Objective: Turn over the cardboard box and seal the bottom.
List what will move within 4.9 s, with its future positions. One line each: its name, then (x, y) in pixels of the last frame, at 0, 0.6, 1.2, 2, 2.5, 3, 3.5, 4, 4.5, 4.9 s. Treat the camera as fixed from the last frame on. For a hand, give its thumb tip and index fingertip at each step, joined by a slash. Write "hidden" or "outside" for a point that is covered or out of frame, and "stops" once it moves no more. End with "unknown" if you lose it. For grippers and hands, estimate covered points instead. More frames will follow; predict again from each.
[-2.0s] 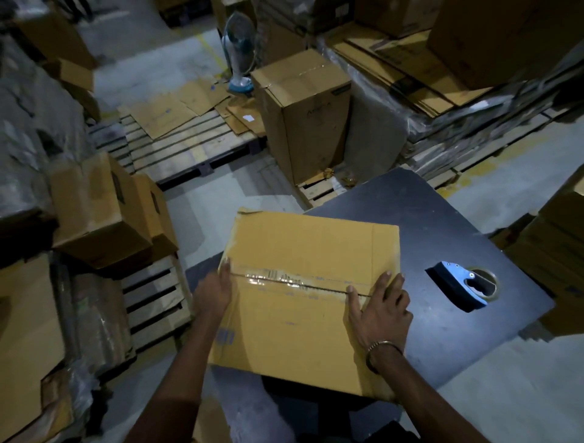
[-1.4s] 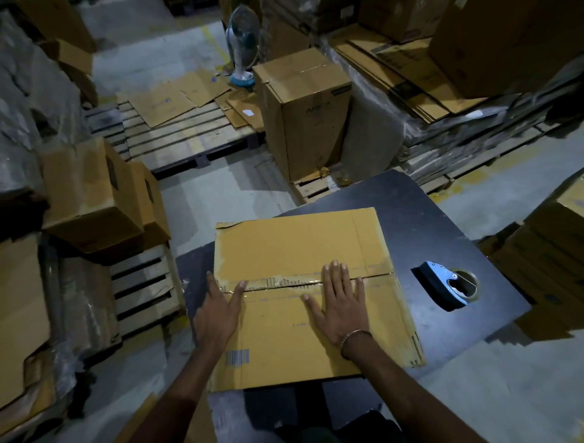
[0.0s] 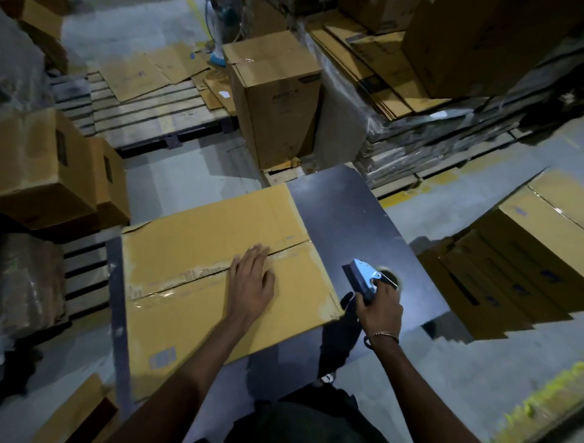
blue tape dispenser: (371, 279) (375, 277) (337, 239) (306, 228) (296, 207) (291, 204) (292, 207) (298, 217) (307, 233) (321, 262)
left hand: (269, 270)/(267, 252) (297, 216)/(259, 189) (321, 216)/(323, 231) (288, 214)/(292, 215) (279, 180)/(278, 183) (277, 193)/(266, 196) (285, 187)/(282, 192) (293, 188)/(283, 194) (299, 206)/(297, 190) (297, 212)/(297, 194)
right hand: (357, 301)/(372, 292) (368, 290)/(373, 286) (346, 249)/(343, 252) (314, 234)/(314, 239) (295, 208)/(296, 213) (293, 197)/(298, 203) (294, 195)/(303, 213) (300, 210)/(309, 225) (313, 225)/(319, 243) (326, 251)/(333, 274)

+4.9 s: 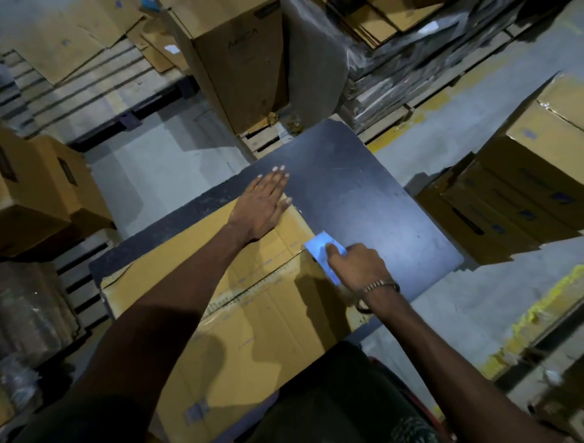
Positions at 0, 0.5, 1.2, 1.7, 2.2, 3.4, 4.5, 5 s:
blue tape dispenser: (327, 257) (333, 267) (361, 315) (364, 318) (376, 338) (378, 351) (391, 277) (392, 282)
left hand: (287, 198)/(283, 174) (304, 218)/(306, 209) (320, 236)/(324, 217) (348, 267)/(348, 249) (368, 289)/(356, 284) (367, 287)/(352, 289) (371, 324)/(355, 285) (346, 351)/(331, 301)
right hand: (330, 242)/(341, 262) (340, 255)/(350, 275) (376, 312)/(382, 330) (382, 318)/(387, 339) (399, 341)/(400, 356) (401, 356)/(403, 371) (390, 292)/(394, 293) (360, 307)/(350, 295)

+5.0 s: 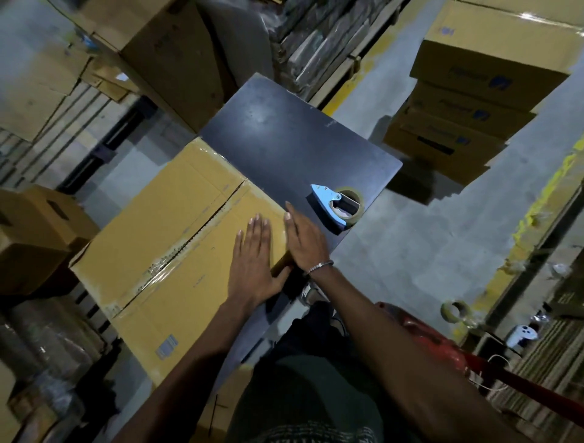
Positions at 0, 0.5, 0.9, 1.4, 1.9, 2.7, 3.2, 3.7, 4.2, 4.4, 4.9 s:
brown cardboard box with barcode: (182, 253) (182, 253) (182, 253) (182, 253) (182, 253) (182, 253) (181, 225) (187, 217) (192, 214) (194, 218) (198, 210)
blue tape dispenser: (336, 206) (336, 206) (336, 206) (336, 206) hidden hidden hidden (328, 199) (330, 195) (303, 187) (182, 249)
left hand: (288, 262)/(262, 221) (245, 236)/(226, 221) (215, 219)/(198, 207) (216, 218)/(201, 207) (216, 219)/(203, 209) (218, 216)/(201, 202) (208, 178)/(195, 169) (264, 219)/(246, 199) (260, 238)/(246, 207) (259, 217)/(253, 211) (132, 250)/(139, 251)
right hand: (285, 216)/(281, 213) (265, 195)/(285, 210) (239, 177)/(262, 191) (204, 152)/(219, 148) (186, 150)/(198, 139) (185, 154)/(206, 157) (226, 153)/(238, 133) (323, 186)/(328, 193) (322, 207)/(333, 210) (295, 196)/(302, 200) (147, 264)/(146, 259)

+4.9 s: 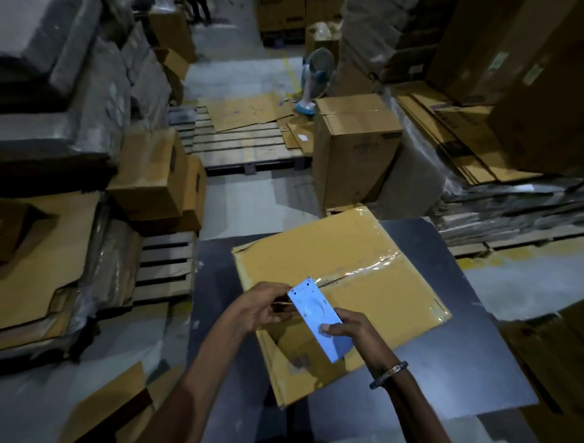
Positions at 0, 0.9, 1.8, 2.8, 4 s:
blue tape dispenser: (320, 318) (248, 269) (244, 264) (260, 317) (270, 365)
left hand: (295, 291)/(298, 296) (236, 242)/(234, 246) (240, 248)/(241, 247) (262, 229)/(256, 245) (286, 282)/(282, 257)
right hand: (322, 325)/(314, 315) (236, 260)/(241, 264) (233, 248)/(242, 268) (250, 292)/(261, 321) (267, 347)/(277, 379)

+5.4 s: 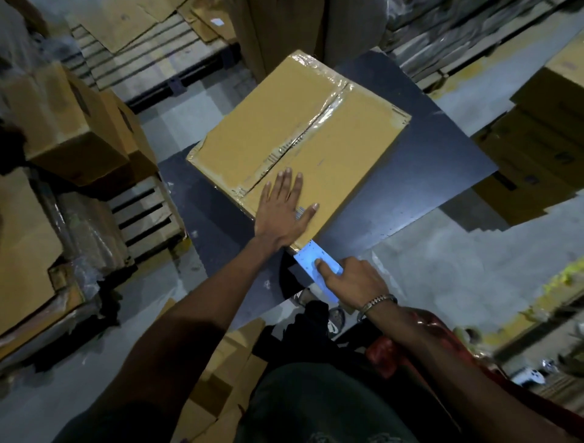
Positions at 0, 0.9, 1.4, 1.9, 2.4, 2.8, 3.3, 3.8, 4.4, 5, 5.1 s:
blue tape dispenser: (320, 269) (336, 277) (335, 274) (367, 252) (405, 187) stops
left hand: (314, 205)/(297, 176) (316, 207)/(299, 178) (315, 206)/(299, 177) (315, 206)/(299, 177) (314, 206)/(298, 176) (310, 203)/(285, 182) (313, 220)/(300, 206) (277, 224)/(257, 220) (248, 202)/(255, 213) (225, 171)/(237, 197) (215, 166)/(201, 189)
right hand: (319, 261)/(340, 286) (336, 268)/(360, 289) (333, 257)/(333, 270) (364, 235)/(373, 249) (395, 192)/(402, 197) (370, 175)/(370, 181) (331, 185)/(330, 171) (319, 182)/(322, 165) (296, 176)/(317, 162) (256, 170)/(261, 147) (249, 172)/(250, 150)

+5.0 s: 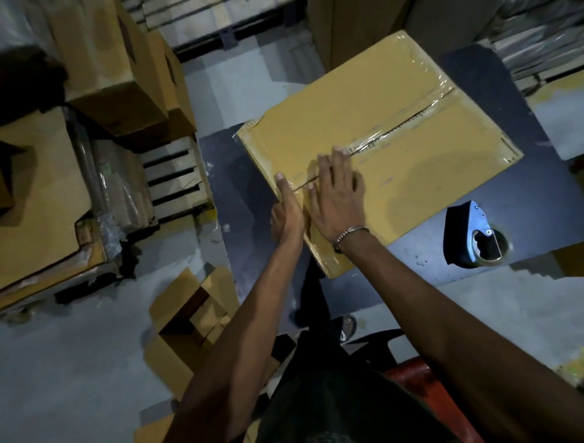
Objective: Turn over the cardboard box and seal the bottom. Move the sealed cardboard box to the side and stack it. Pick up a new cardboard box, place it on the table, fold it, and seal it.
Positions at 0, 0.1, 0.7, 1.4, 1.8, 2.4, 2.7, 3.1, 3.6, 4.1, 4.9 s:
brown cardboard box with barcode: (376, 146) (376, 146) (376, 146) (376, 146) (364, 157) (398, 121) (558, 63) outside outside outside outside
left hand: (279, 177)/(282, 202) (269, 168)/(245, 186) (245, 113)/(211, 130) (218, 146)/(240, 169) (295, 171)/(273, 190) (327, 143)/(305, 149) (464, 75)/(426, 75) outside outside outside outside
right hand: (315, 183)/(327, 156) (306, 184)/(311, 156) (297, 176)/(308, 158) (301, 171)/(308, 156) (427, 109)/(451, 92) (465, 63)/(485, 67) outside outside outside outside outside

